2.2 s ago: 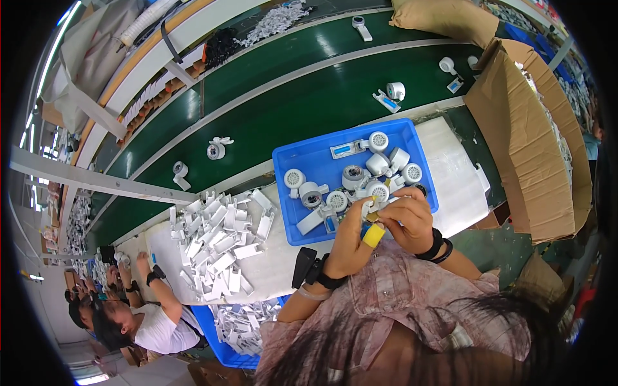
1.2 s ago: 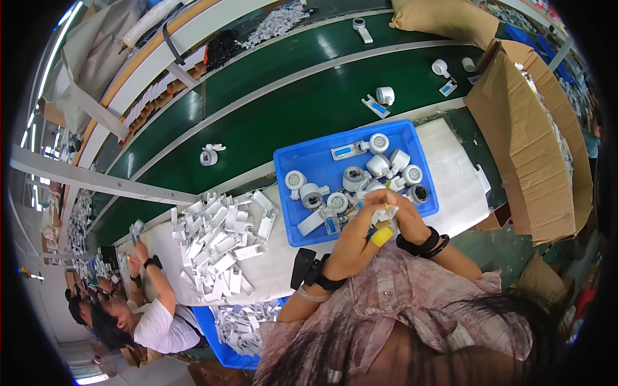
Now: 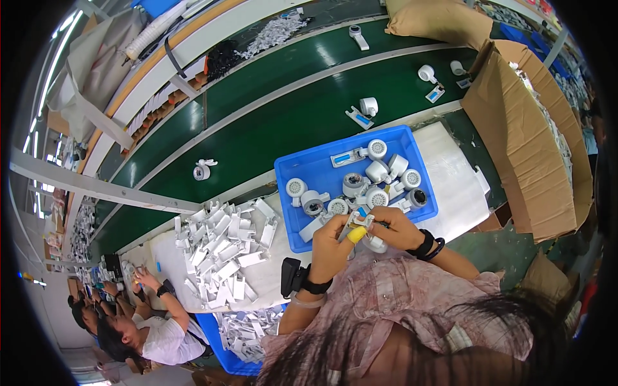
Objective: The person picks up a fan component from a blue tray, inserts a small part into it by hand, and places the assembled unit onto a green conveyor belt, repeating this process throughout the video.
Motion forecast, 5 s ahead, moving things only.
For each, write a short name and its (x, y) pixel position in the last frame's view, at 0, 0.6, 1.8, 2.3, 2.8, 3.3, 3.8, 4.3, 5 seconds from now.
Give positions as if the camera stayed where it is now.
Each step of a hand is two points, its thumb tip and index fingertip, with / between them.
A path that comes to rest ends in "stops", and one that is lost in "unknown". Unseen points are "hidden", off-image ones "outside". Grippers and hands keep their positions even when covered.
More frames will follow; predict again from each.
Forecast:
white handheld fan assembly with blue battery: (369, 232) (368, 228) (277, 170) (220, 166) stops
white handheld fan assembly with blue battery: (365, 112) (365, 112) (365, 112) (333, 127) (338, 130) (369, 212) (361, 209) (362, 211) (365, 215)
left hand: (360, 231)/(358, 219) (359, 236)/(357, 225) (266, 168)/(266, 165) (247, 160)/(234, 155) (309, 163)/(289, 138) (346, 208)/(349, 194) (349, 206)/(351, 191) (363, 221)/(359, 198) (364, 231)/(363, 204)
right hand: (369, 227)/(368, 229) (373, 223)/(371, 221) (361, 141)/(360, 138) (344, 130)/(343, 127) (342, 132)/(347, 134) (371, 215)/(372, 215) (374, 209)/(373, 201) (376, 217)/(376, 212) (376, 222)/(375, 218)

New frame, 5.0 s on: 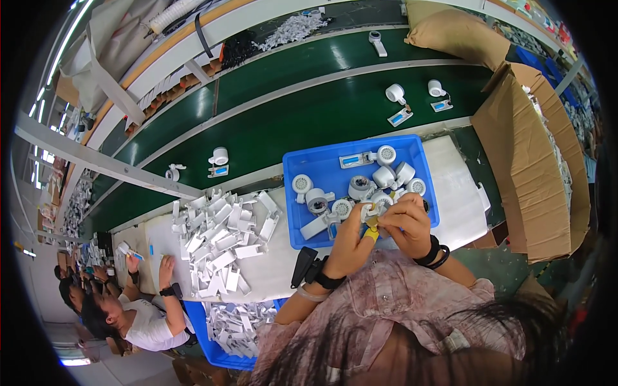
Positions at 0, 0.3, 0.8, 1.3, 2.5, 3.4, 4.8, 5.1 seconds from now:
white handheld fan assembly with blue battery: (374, 217) (373, 218) (375, 220) (375, 220) (381, 214) (381, 222) (380, 230) (378, 231)
left hand: (369, 234)/(371, 207) (370, 234)/(371, 207) (369, 235)/(373, 210) (376, 231)/(374, 209) (371, 226)/(367, 215) (369, 235)/(368, 224) (369, 244)/(369, 230) (371, 245)/(371, 231)
right hand: (382, 226)/(383, 221) (382, 226)/(383, 222) (384, 226)/(385, 222) (385, 225)/(385, 222) (391, 206)/(388, 198) (384, 217)/(386, 206) unknown

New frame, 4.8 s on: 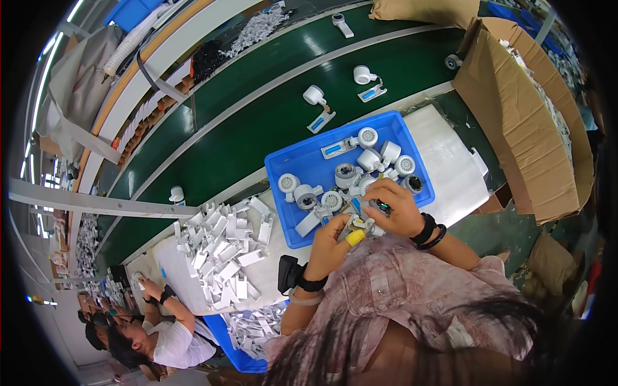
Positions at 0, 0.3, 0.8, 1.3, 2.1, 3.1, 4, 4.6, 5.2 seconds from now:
white handheld fan assembly with blue battery: (367, 219) (365, 220) (366, 217) (366, 217) (365, 218) (366, 218) (365, 217) (243, 167) (200, 167)
white handheld fan assembly with blue battery: (318, 107) (318, 107) (318, 107) (318, 107) (318, 107) (318, 107) (318, 107) (318, 107) (241, 128)
left hand: (360, 234)/(358, 219) (361, 234)/(361, 220) (359, 231)/(356, 221) (358, 232)/(353, 221) (357, 232)/(353, 222) (358, 234)/(354, 224) (356, 232)/(354, 220) (245, 171)/(240, 170) (273, 160)/(265, 151)

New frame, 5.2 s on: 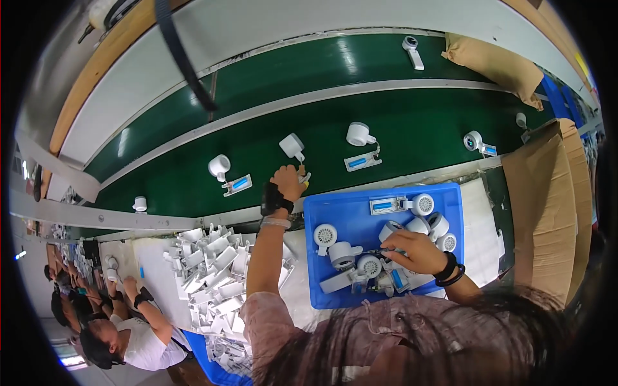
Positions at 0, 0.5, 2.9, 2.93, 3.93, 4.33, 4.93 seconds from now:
white handheld fan assembly with blue battery: (295, 160) (287, 173) (404, 290) (404, 291) (406, 291) (404, 293) (393, 292)
left hand: (301, 185)/(294, 172) (293, 169)/(289, 158) (404, 321)/(415, 300) (403, 321)/(416, 300) (411, 318)/(415, 295) (408, 316)/(411, 297) (409, 313)/(408, 299)
right hand: (389, 255)/(387, 247) (393, 265)/(390, 258) (422, 315)/(428, 317) (422, 314)/(429, 317) (425, 314)/(431, 317) (423, 315)/(428, 319) (419, 320)/(419, 318)

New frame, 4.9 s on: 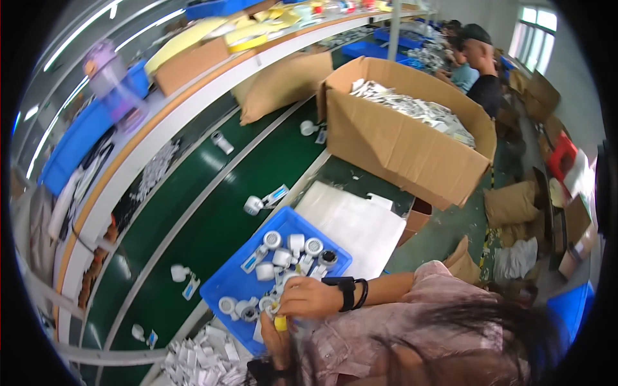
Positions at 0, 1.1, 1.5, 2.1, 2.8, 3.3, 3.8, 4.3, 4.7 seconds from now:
white handheld fan assembly with blue battery: (275, 309) (271, 308) (256, 314) (252, 318) (264, 311) (263, 311) (257, 307) (218, 291) (184, 266)
white handheld fan assembly with blue battery: (184, 280) (184, 280) (184, 280) (184, 280) (184, 280) (184, 280) (184, 280) (184, 280) (153, 313)
left hand: (278, 312)/(279, 305) (284, 316)/(282, 305) (290, 317)/(284, 305) (288, 316)/(282, 305) (283, 324)/(276, 318) (285, 325)/(278, 319) (282, 325)/(278, 315) (208, 318)/(207, 312) (175, 323)/(167, 317)
right hand: (293, 313)/(283, 311) (295, 316)/(287, 314) (296, 308)/(290, 310) (293, 303)/(282, 295) (284, 305)/(276, 292) (284, 304)/(276, 292) (280, 301)/(273, 289) (237, 265)/(238, 274) (195, 252)/(202, 258)

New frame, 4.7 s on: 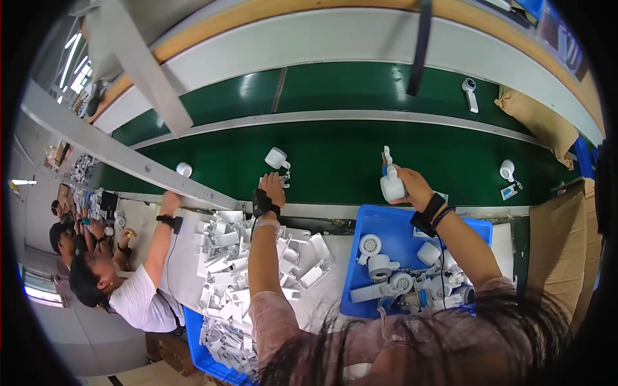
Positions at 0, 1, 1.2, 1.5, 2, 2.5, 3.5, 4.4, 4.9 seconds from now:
white handheld fan assembly with blue battery: (391, 178) (406, 254) stops
white handheld fan assembly with blue battery: (277, 168) (455, 347) (456, 372) (468, 381) (482, 372) (490, 371) (483, 373) (483, 367) (483, 365)
left hand: (276, 184)/(275, 172) (397, 295)/(408, 282) (383, 306)/(402, 284) (404, 302)/(413, 283) (419, 304)/(427, 291) (423, 319)/(431, 297) (429, 326)/(433, 311) (437, 331)/(441, 319) (427, 324)/(429, 313)
right hand: (396, 165)/(389, 174) (413, 286)/(411, 283) (424, 313)/(418, 316) (429, 312)/(424, 312) (445, 310)/(450, 304) (441, 320)/(447, 319) (439, 323)/(446, 323) (449, 309)/(446, 299) (441, 309)/(444, 304)

